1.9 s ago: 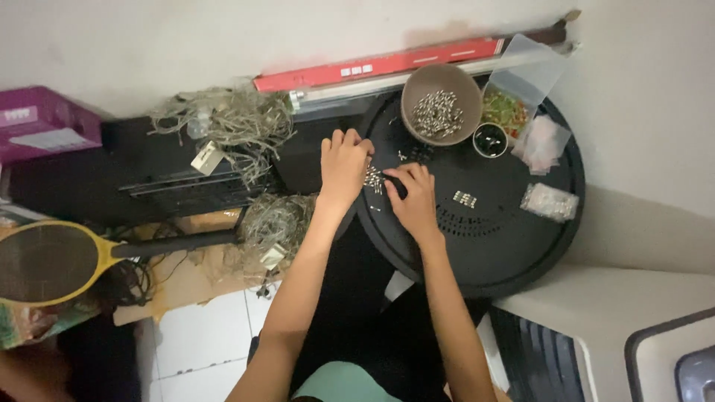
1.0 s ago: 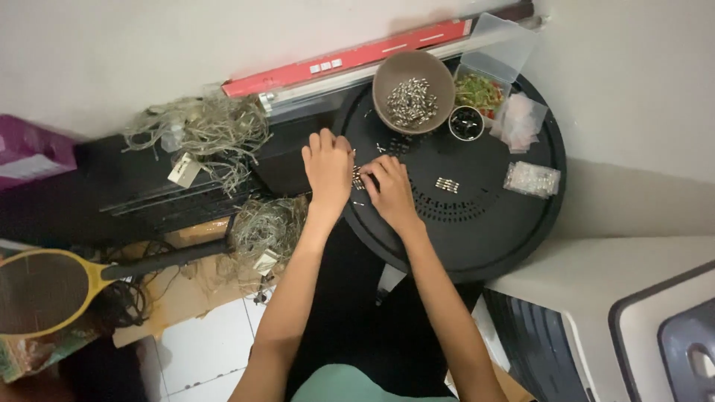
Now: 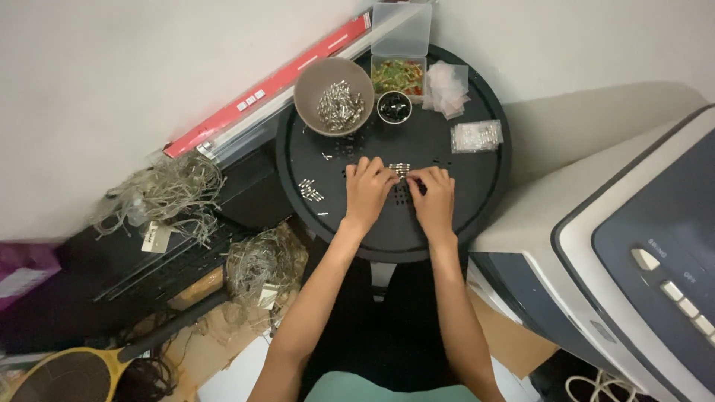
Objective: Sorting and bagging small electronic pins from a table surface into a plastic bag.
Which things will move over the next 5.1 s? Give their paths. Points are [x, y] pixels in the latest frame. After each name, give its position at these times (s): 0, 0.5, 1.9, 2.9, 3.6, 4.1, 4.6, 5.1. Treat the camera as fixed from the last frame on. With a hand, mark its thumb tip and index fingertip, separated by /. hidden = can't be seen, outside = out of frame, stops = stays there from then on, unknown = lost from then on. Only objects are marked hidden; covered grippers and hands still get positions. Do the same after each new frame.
small clear zip bag: hidden hidden hidden [453, 76] [442, 78] [386, 148] [401, 163] [394, 167]
left hand: [398, 181]/[391, 180] [395, 178]/[387, 165] [393, 175]/[391, 163] [446, 62]/[439, 79] [443, 91]/[446, 76] [373, 157]/[366, 149] [387, 175]/[377, 158] [378, 170]/[372, 158]
right hand: [409, 181]/[408, 179] [409, 178]/[411, 165] [406, 176]/[404, 160] [446, 108]/[443, 93] [431, 116]/[443, 102] [425, 135]/[401, 129] [420, 161]/[428, 149] [416, 165]/[421, 154]

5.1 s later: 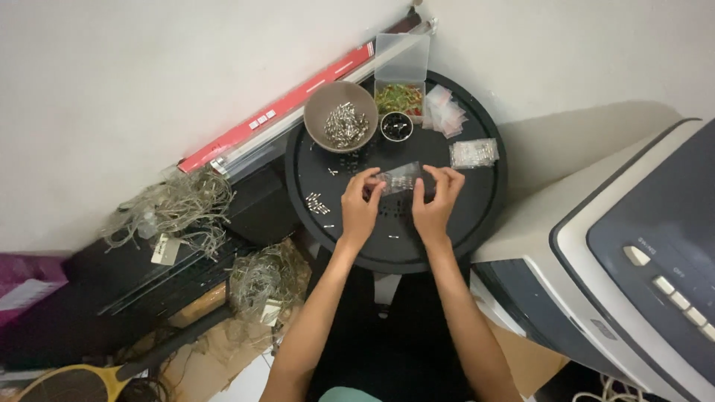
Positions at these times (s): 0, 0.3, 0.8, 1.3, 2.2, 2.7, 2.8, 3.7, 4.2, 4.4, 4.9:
small clear zip bag: [399, 179] [402, 173] [382, 179] [377, 177] [384, 172] [383, 176] [383, 174] [403, 165] [400, 172] [397, 176] [398, 194]
left hand: [384, 182]/[378, 170] [386, 184]/[382, 170] [390, 186]/[382, 172] [392, 189]/[388, 176] [388, 184]/[384, 193] [392, 186]/[386, 194] [393, 188]/[387, 194] [398, 189]/[395, 162] [404, 191]/[412, 176] [403, 192]/[410, 179] [403, 198]/[407, 182]
right hand: [420, 177]/[424, 167] [396, 186]/[394, 182] [388, 189]/[388, 178] [396, 186]/[390, 181] [392, 183]/[395, 184] [395, 186]/[397, 180] [397, 181]/[399, 180] [407, 177]/[406, 187] [404, 185]/[403, 196] [403, 194]/[404, 202] [401, 189]/[393, 200]

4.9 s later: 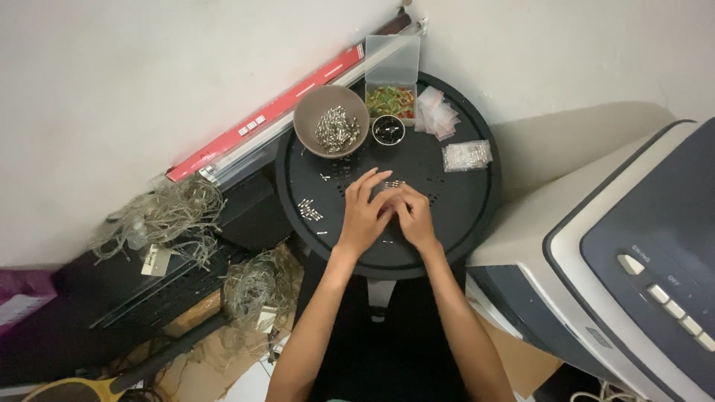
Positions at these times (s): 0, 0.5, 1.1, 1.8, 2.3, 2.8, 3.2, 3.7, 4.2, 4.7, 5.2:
small clear zip bag: [392, 201] [390, 199] [370, 197] [372, 200] [369, 193] [365, 188] [363, 171] [362, 170] [365, 169] [384, 177] [380, 178]
small silver pin: [387, 241] [387, 241] [386, 242] [399, 165] [376, 174] hidden hidden hidden hidden hidden hidden
small silver pin: hidden hidden hidden hidden hidden [398, 183] [404, 182] [404, 178] [406, 167] [410, 165] hidden
left hand: [397, 205]/[400, 189] [402, 208]/[401, 186] [350, 177]/[366, 166] [363, 181]/[380, 175] [369, 183]/[386, 183] [354, 171]/[378, 162] [353, 150]/[384, 146] [352, 148]/[380, 144] [359, 148]/[383, 142] [390, 170]/[405, 163] [383, 168]/[401, 160]
right hand: [395, 196]/[387, 207] [395, 192]/[392, 209] [375, 251]/[386, 243] [403, 166]/[399, 163] [377, 170]/[377, 169] [421, 168]/[413, 169] [407, 181]/[410, 175] [409, 173]/[411, 172] [410, 171]/[410, 169] [413, 168]/[419, 168] [418, 159]/[421, 146]

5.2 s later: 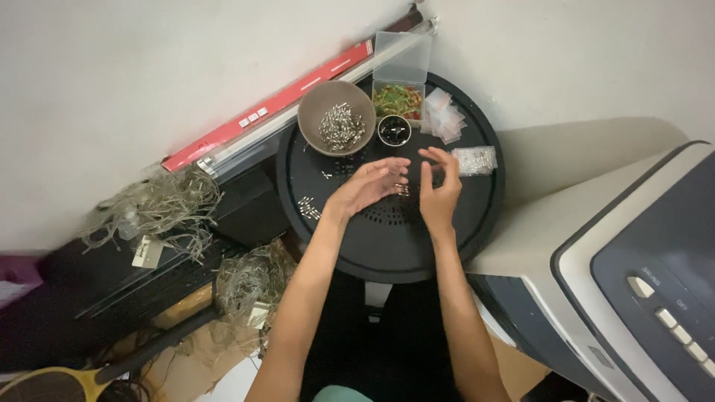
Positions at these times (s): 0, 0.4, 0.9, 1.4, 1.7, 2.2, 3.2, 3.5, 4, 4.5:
small clear zip bag: [384, 179] [369, 169] [367, 169] [368, 170] [372, 171] [383, 181] [352, 167] stops
small silver pin: hidden [401, 186] [401, 186] [402, 185] [401, 181] [416, 168] hidden hidden hidden hidden
left hand: [388, 169]/[406, 161] [359, 151]/[385, 143] [362, 150]/[385, 142] [362, 152]/[387, 143] [366, 155]/[391, 147] [387, 168]/[405, 164] [329, 157]/[362, 142] [334, 152]/[365, 139] stops
right hand: [425, 161]/[428, 149] [411, 192]/[405, 187] [405, 186]/[404, 185] [407, 187]/[405, 183] [406, 183]/[405, 181] [423, 170]/[423, 167] [420, 173]/[410, 175] [411, 181]/[400, 181] [394, 183]/[393, 180] [399, 178]/[397, 178]

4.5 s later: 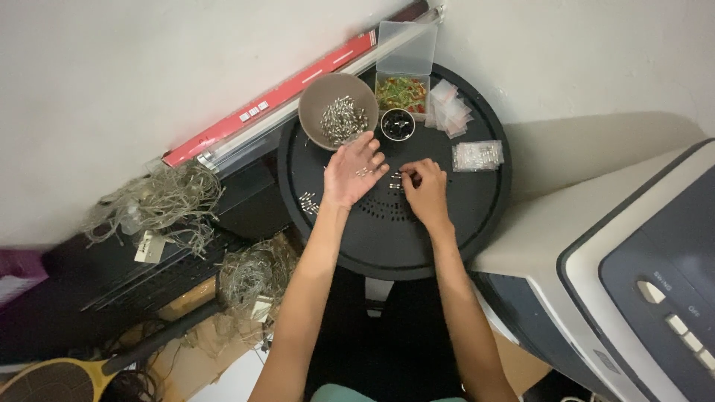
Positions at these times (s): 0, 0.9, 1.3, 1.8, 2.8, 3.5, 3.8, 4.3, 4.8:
small clear zip bag: [359, 159] [360, 161] [362, 159] [365, 161] [380, 170] [375, 165] stops
small silver pin: [397, 174] [415, 160] [419, 157] [408, 165] hidden hidden hidden hidden hidden
small silver pin: hidden hidden hidden hidden hidden [401, 179] [407, 173] [407, 171] [416, 167]
left hand: [340, 145]/[371, 134] [346, 146]/[376, 133] [349, 145]/[377, 134] [355, 146]/[382, 134] [375, 154]/[402, 149] [366, 145]/[393, 139] stops
right hand: [403, 174]/[400, 173] [418, 161]/[415, 158] [420, 161]/[424, 153] [409, 167]/[418, 155] [410, 149]/[423, 130] [405, 183]/[407, 179] [412, 173]/[412, 172] [412, 173]/[412, 174] [420, 169]/[421, 166]

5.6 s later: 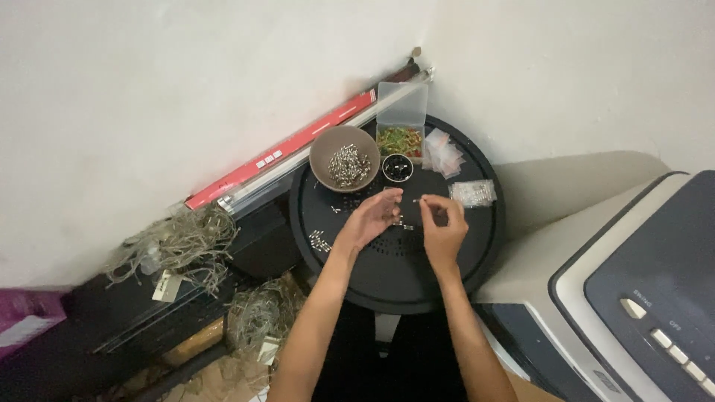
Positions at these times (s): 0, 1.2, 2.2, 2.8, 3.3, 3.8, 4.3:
small silver pin: hidden [401, 218] [404, 183] hidden hidden hidden hidden
left hand: [383, 195]/[402, 190] [373, 190]/[395, 183] [377, 190]/[398, 186] [362, 188]/[387, 179] [378, 188]/[399, 183] [373, 187]/[394, 180] [371, 184]/[392, 178]
right hand: [422, 200]/[425, 203] [403, 215]/[403, 212] [410, 184]/[402, 178] [423, 209]/[417, 205] [424, 214]/[417, 209] [422, 214]/[416, 210] [416, 221]/[412, 217]

